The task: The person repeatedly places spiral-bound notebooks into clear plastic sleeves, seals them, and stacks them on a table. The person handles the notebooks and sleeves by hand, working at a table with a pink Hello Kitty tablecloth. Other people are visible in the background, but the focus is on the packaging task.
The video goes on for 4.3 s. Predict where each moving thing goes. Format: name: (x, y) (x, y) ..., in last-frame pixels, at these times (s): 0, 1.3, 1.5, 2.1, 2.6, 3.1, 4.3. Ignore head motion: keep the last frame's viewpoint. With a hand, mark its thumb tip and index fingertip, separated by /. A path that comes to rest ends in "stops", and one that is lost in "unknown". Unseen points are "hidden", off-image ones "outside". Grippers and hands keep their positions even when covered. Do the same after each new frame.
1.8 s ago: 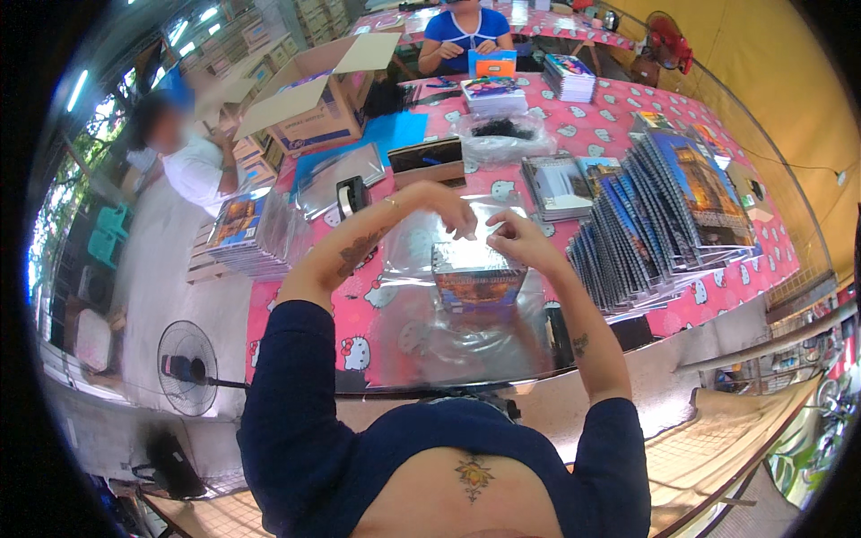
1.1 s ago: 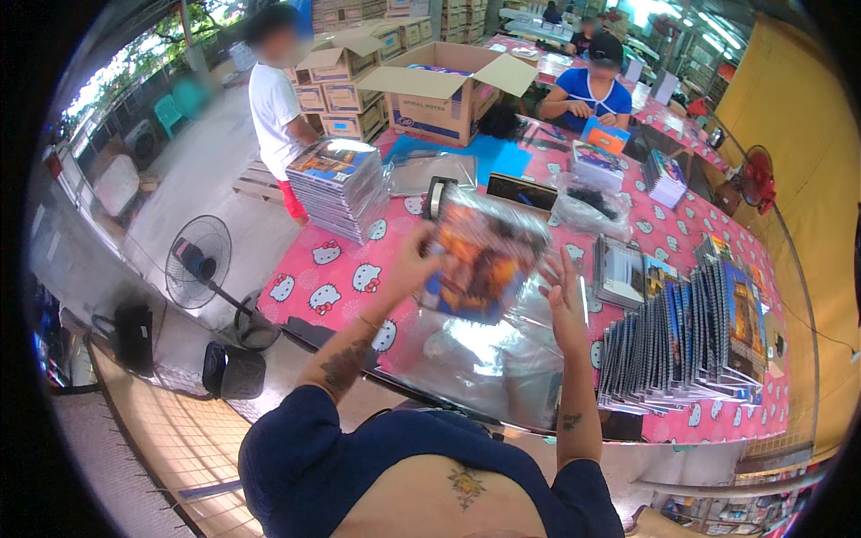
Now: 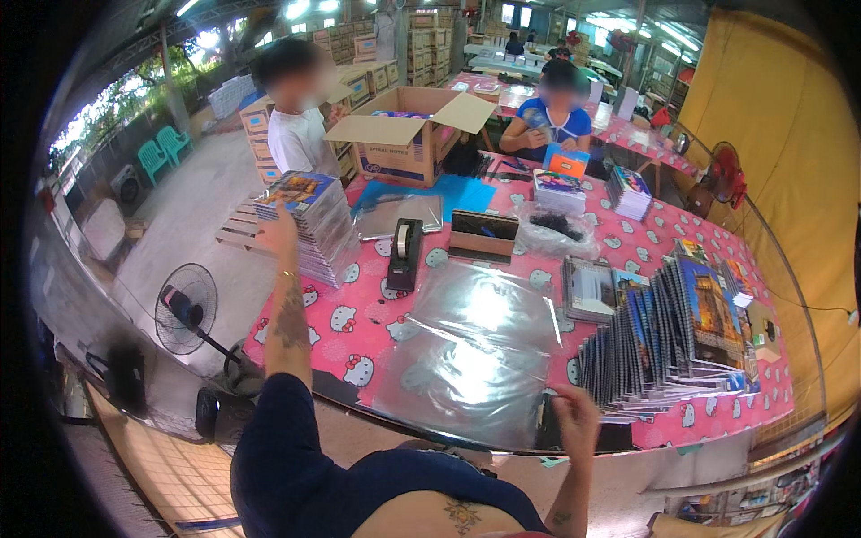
bundle of spiral notebooks: (708, 316) (702, 324) (700, 322) (665, 340) (518, 380) (516, 386) (511, 393)
left hand: (293, 200)/(277, 218) (650, 327)/(698, 300) (639, 335)/(688, 310) (607, 371)/(607, 285) (488, 393)/(484, 352) stops
right hand: (565, 402)/(569, 390) (706, 384)/(737, 365) (702, 387)/(739, 364) (700, 393)/(739, 336) (525, 395)/(557, 368) (533, 407)/(557, 378) (521, 390)/(526, 381)

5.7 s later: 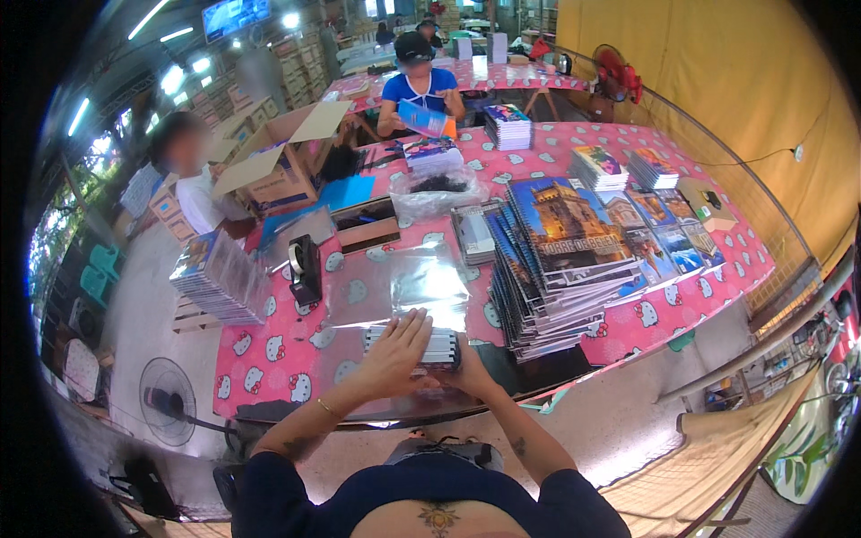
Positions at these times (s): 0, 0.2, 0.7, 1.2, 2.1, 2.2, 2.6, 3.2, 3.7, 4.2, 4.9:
bundle of spiral notebooks: (417, 352) (416, 354) (398, 350) (400, 331) stops
clear plastic wrapping sheet: (400, 316) (400, 316) (400, 316) (400, 316) (394, 334) (393, 333) (386, 336) (381, 337) (396, 321) (396, 322) (390, 316)
left hand: (436, 376)/(422, 312) (436, 378)/(424, 315) (379, 349)/(364, 326) (381, 316)/(381, 329) (360, 327)/(361, 331) (357, 346)/(356, 342) (349, 390)/(350, 386) (332, 356)/(336, 351) (351, 313)/(356, 315) (355, 323)/(357, 325) (406, 273)/(410, 266)
right hand: (430, 376)/(445, 332) (430, 374)/(445, 331) (436, 357)/(446, 323) (453, 369)/(461, 334) (443, 344)/(446, 339) (449, 359)/(452, 353) (428, 400)/(427, 394) (452, 383)/(453, 375) (462, 329)/(458, 332) (461, 330)/(458, 331) (375, 374)/(377, 345)

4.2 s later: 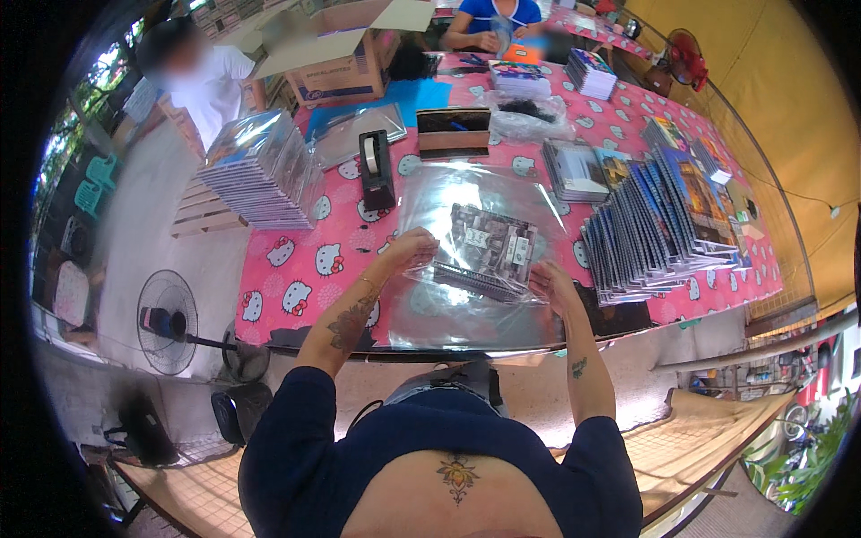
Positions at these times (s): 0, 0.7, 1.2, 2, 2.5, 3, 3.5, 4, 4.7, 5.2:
bundle of spiral notebooks: (487, 250) (484, 252) (480, 252) (483, 254) (480, 253) (484, 251) (482, 248) (481, 248) (476, 254) (477, 236)
clear plastic wrapping sheet: (482, 242) (488, 229) (495, 227) (485, 245) (489, 245) (493, 245) (486, 238) (490, 241) (492, 251) (488, 226)
left hand: (433, 237)/(434, 240) (500, 192)/(502, 186) (503, 193)/(503, 182) (489, 257)/(492, 248) (484, 255)/(491, 248) (477, 268)/(477, 245) (371, 184)/(372, 187) (428, 224)/(422, 233) (483, 279)/(469, 267) (430, 223)/(434, 205)
right hand: (544, 262)/(539, 262) (461, 298)/(469, 266) (461, 301)/(466, 267) (458, 295)/(468, 264) (463, 288)/(476, 253) (491, 291)/(496, 259) (493, 293)/(497, 260) (492, 292)/(496, 261) (488, 249)/(495, 231) (539, 181)/(522, 194)

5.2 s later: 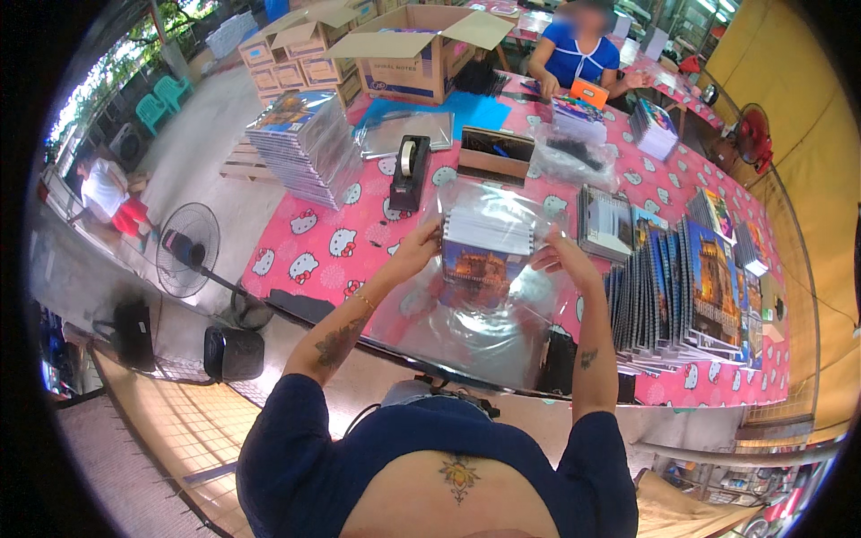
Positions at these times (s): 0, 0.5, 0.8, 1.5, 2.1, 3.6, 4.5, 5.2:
bundle of spiral notebooks: (484, 262) (472, 249) (468, 251) (480, 259) (478, 268) (486, 254) stops
clear plastic wrapping sheet: (486, 256) (472, 243) (468, 246) (482, 249) (480, 263) (486, 251) stops
left hand: (440, 238)/(450, 221) (402, 188)/(405, 191) (396, 198)/(393, 194) (427, 185)/(445, 172) (499, 230)/(509, 197) (473, 231)/(482, 197) (451, 192)/(448, 187) (504, 260)/(503, 215)
right hand: (554, 225)/(538, 234) (482, 238)/(486, 215) (451, 229)/(459, 200) (530, 258)/(562, 229) (502, 281)/(492, 245) (505, 236)/(509, 219) (511, 226)/(510, 220) (531, 231)/(528, 225)

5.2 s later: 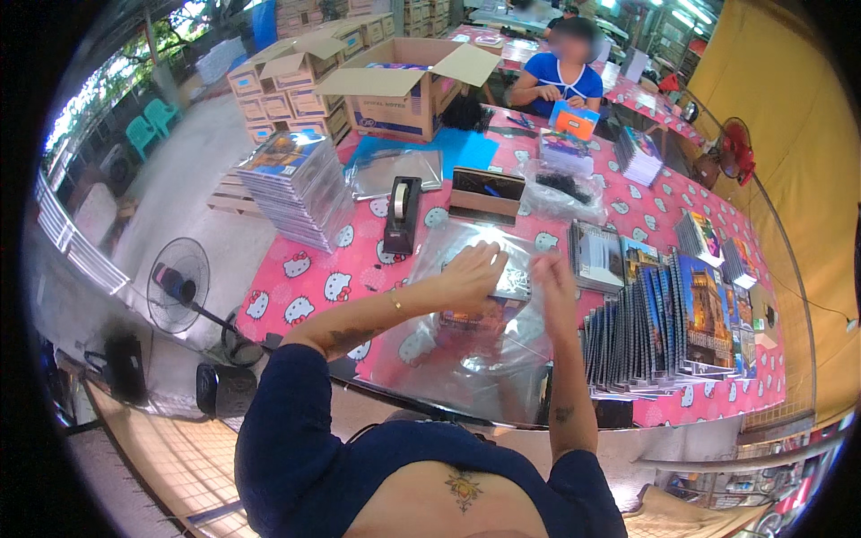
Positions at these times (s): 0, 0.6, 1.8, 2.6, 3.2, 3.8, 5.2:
bundle of spiral notebooks: (482, 299) (493, 317) (482, 308) (493, 318) stops
clear plastic wrapping sheet: (482, 297) (493, 316) (481, 302) (496, 309) (497, 312) (488, 322) (490, 320)
left hand: (502, 303)/(500, 259) (460, 299)/(448, 262) (454, 262)/(468, 248) (478, 260)/(489, 258) (475, 264)/(485, 262) (512, 291)/(522, 282) (472, 313)/(491, 290)
right hand: (530, 275)/(527, 269) (517, 321)/(535, 285) (458, 295)/(468, 267) (530, 297)/(530, 283) (528, 326)/(528, 299) (508, 341)/(502, 309) (503, 326)/(504, 296)

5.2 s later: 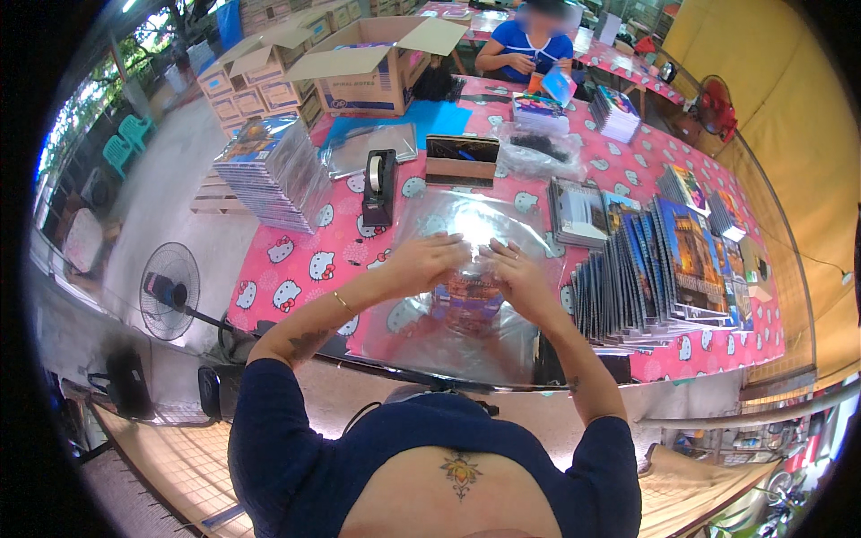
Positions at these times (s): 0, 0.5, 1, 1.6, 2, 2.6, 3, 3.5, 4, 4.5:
bundle of spiral notebooks: (471, 284) (474, 270) (472, 269) (468, 268) (468, 269) (468, 265) (463, 254) (236, 117) (243, 137) (267, 138)
clear plastic wrapping sheet: (471, 280) (474, 268) (472, 267) (468, 265) (468, 267) (469, 264) (463, 254) (236, 117) (243, 137) (267, 138)
left hand: (452, 276)/(469, 250) (467, 253)/(469, 228) (416, 197)/(412, 197) (373, 201)/(373, 202) (363, 220)/(360, 223) (468, 246)/(474, 251) (442, 279)/(429, 231) (212, 119)/(203, 144) (221, 139)/(225, 156) (505, 179)/(502, 143)
right hand: (485, 285)/(482, 255) (490, 259)/(498, 232) (495, 247)/(497, 230) (500, 246)/(500, 231) (498, 247)/(498, 231) (491, 248)/(498, 219) (484, 273)/(516, 230) (621, 434)/(748, 502) (588, 477)/outside (767, 318)/(789, 289)

